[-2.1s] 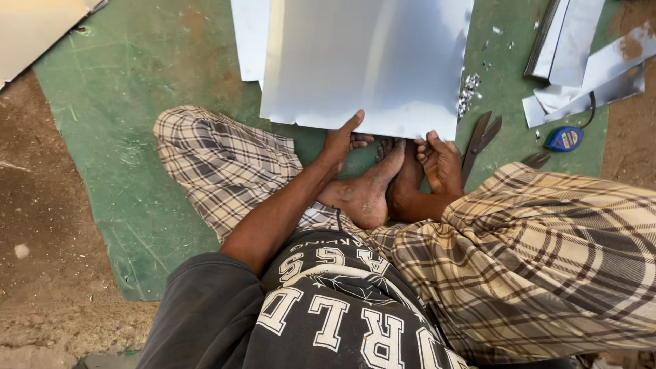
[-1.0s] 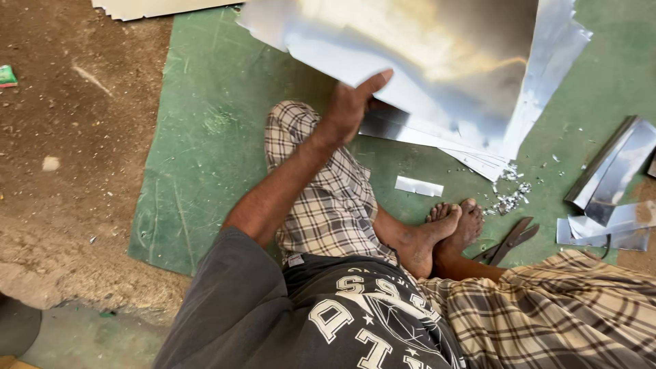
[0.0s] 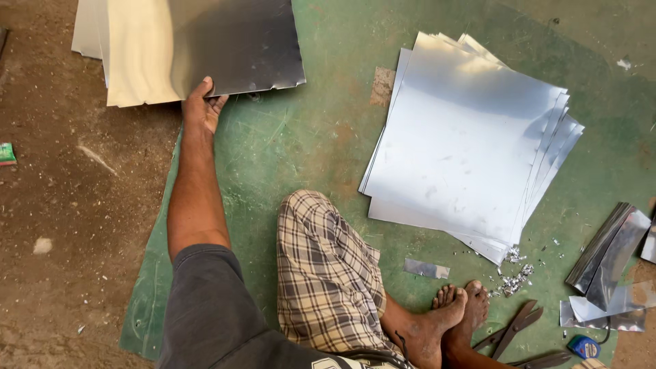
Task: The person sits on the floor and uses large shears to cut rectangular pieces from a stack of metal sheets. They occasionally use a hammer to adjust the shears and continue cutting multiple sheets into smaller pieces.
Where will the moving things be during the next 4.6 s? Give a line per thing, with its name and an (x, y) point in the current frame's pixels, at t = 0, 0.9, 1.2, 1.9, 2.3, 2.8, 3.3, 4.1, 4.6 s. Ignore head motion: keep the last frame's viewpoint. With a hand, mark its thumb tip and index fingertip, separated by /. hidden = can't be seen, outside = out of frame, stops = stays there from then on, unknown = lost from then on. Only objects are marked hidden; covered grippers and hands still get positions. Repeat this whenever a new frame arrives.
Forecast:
square metal sheet: (466, 138) (466, 138) (457, 160) (447, 166) (440, 178) (437, 178) (444, 180) (450, 199) (448, 202)
left hand: (210, 68)/(211, 66) (382, 209)/(367, 183) (375, 213)/(369, 189) (377, 201)/(368, 192) (375, 227)/(367, 219) (370, 225)/(362, 214) (385, 228)/(380, 222) (378, 240)/(371, 229) (367, 246)/(367, 214)
right hand: (478, 308)/(459, 299) (652, 344)/(631, 320) (526, 271)/(524, 260) (527, 259)/(529, 241) (531, 263)/(533, 241) (527, 268)/(528, 244) (533, 255)/(536, 242) (522, 287)/(521, 272) (512, 290)/(521, 279)

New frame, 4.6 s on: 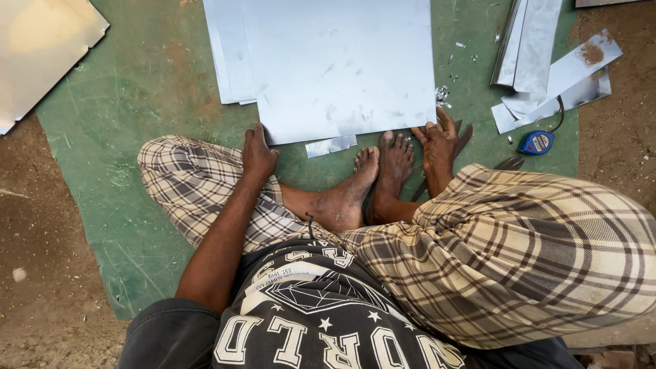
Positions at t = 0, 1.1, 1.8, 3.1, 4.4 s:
square metal sheet: (340, 59) (340, 59) (351, 68) (340, 65) (339, 37)
left hand: (277, 150)/(255, 117) (273, 145)/(266, 108) (271, 147)/(266, 112) (274, 141)/(257, 115) (277, 144)/(258, 113)
right hand: (427, 115)/(438, 97) (428, 118)/(436, 105) (429, 117)/(439, 106) (426, 130)/(437, 113) (430, 118)/(441, 105)

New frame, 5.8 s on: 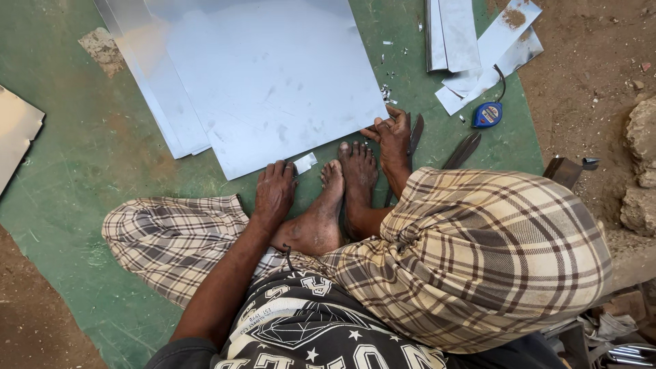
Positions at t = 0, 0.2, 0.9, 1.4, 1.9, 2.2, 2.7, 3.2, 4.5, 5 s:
square metal sheet: (269, 74) (271, 74) (264, 58) (262, 56) (262, 54) (271, 49) (275, 52) (275, 56) (268, 60) (265, 57)
small metal template strip: (299, 166) (303, 169) (371, 123) (374, 126) (375, 123) (389, 100) (389, 99) stops
large metal shears: (411, 146) (411, 146) (411, 146) (411, 146) (411, 146) (411, 146) (411, 146) (409, 145) (400, 99) (400, 108)
left hand: (296, 185)/(291, 164) (296, 184)/(292, 169) (359, 128)/(364, 104) (351, 139)/(368, 117) (352, 137)/(362, 115) (365, 119)/(376, 98) (368, 114)/(381, 96) (369, 115)/(381, 95) (369, 116)/(379, 100) (368, 114)/(377, 100)
right hand: (377, 118)/(385, 106) (378, 120)/(387, 108) (384, 124)/(392, 116) (383, 126)/(391, 118) (385, 122)/(393, 115) (401, 96)/(408, 88) (407, 209)/(420, 204) (403, 208)/(403, 200) (400, 151)/(389, 168) (389, 163)/(386, 170)

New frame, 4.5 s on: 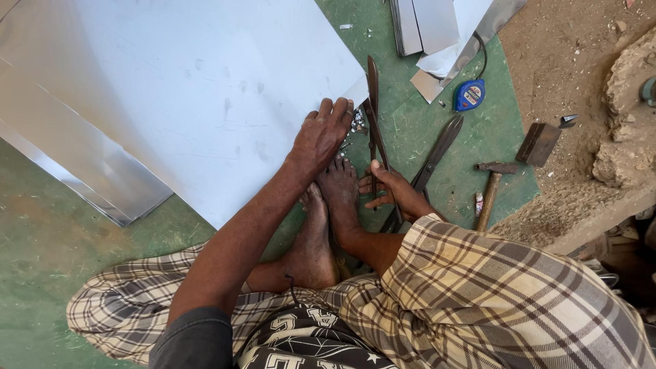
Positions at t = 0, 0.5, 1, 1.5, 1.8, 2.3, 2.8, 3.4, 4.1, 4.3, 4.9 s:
square metal sheet: (195, 87) (190, 87) (200, 95) (203, 103) (202, 106) (203, 101) (206, 109) (205, 109) (211, 109) (208, 113) (203, 121)
small metal template strip: (351, 96) (356, 106) (358, 121) (352, 122) (346, 120) (345, 122) (344, 124) (339, 110) (281, 106) stops
large metal shears: (373, 123) (379, 134) (371, 159) (362, 161) (354, 156) (352, 157) (352, 159) (350, 158) (345, 164) (347, 184) (310, 191)
left hand: (336, 126)/(344, 105) (335, 125)/(342, 107) (319, 138)/(324, 129) (320, 139)/(324, 131) (319, 141)/(323, 132) (320, 148)/(324, 131) (326, 138)/(316, 107) (312, 110)/(308, 85) (297, 139)/(311, 140) (288, 149)/(309, 152) (268, 157)/(280, 171)
right hand: (377, 163)/(367, 175) (366, 171)/(363, 173) (376, 193)/(368, 179) (370, 190)/(365, 171) (368, 188)/(365, 182) (368, 193)/(367, 180) (373, 190)/(370, 172) (375, 190)/(367, 173) (373, 204)/(370, 190) (387, 215)/(377, 188) (373, 194)/(360, 166)

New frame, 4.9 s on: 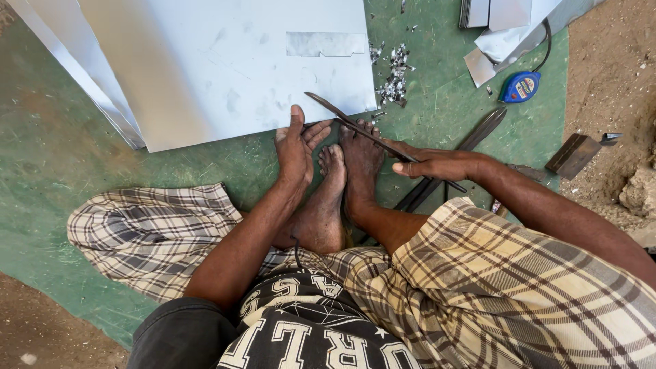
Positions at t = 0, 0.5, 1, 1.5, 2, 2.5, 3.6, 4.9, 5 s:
square metal sheet: (236, 56) (237, 57) (254, 59) (286, 53) (285, 53) (274, 55) (201, 91) (224, 100) (224, 100)
large metal shears: (359, 129) (361, 132) (387, 136) (410, 106) (412, 99) (408, 110) (332, 142) (327, 137) (328, 136)
left hand: (295, 109)/(303, 126) (298, 112)/(312, 123) (333, 104)/(346, 108) (385, 81)/(397, 87) (388, 77)/(403, 89) (376, 83)/(390, 96) (227, 123)/(243, 135) stops
right hand: (395, 167)/(385, 138) (392, 173)/(396, 164) (390, 190)/(383, 164) (394, 157)/(398, 134) (388, 149)/(385, 135) (398, 169)/(396, 147) (363, 163)/(358, 146) (345, 157)/(366, 145) (347, 158)/(366, 145)

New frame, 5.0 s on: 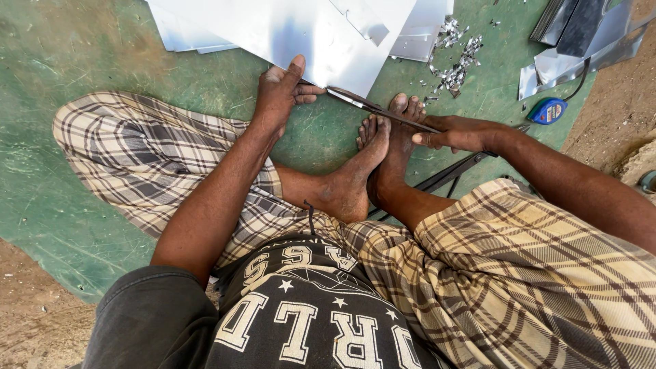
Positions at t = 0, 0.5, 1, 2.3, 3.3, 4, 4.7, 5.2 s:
square metal sheet: (297, 29) (296, 31) (301, 32) (388, 3) (373, 5) (377, 4) (429, 10) hidden
small metal template strip: (363, 19) (363, 19) (363, 19) (363, 19) (363, 19) (363, 19) (479, 84) hidden
large metal shears: (377, 108) (376, 111) (380, 115) (477, 135) stops
left hand: (299, 60)/(300, 76) (298, 60)/(300, 79) (306, 63)/(310, 82) (416, 90)/(423, 104) (407, 93)/(419, 104) (459, 76)/(455, 62) (461, 100)/(497, 69) unknown
right hand: (415, 138)/(420, 129) (411, 140)/(413, 127) (410, 150)/(416, 138) (422, 137)/(441, 90) (449, 131)/(456, 87) (472, 105)/(458, 97) (516, 119)/(493, 104) (505, 126)/(457, 90)

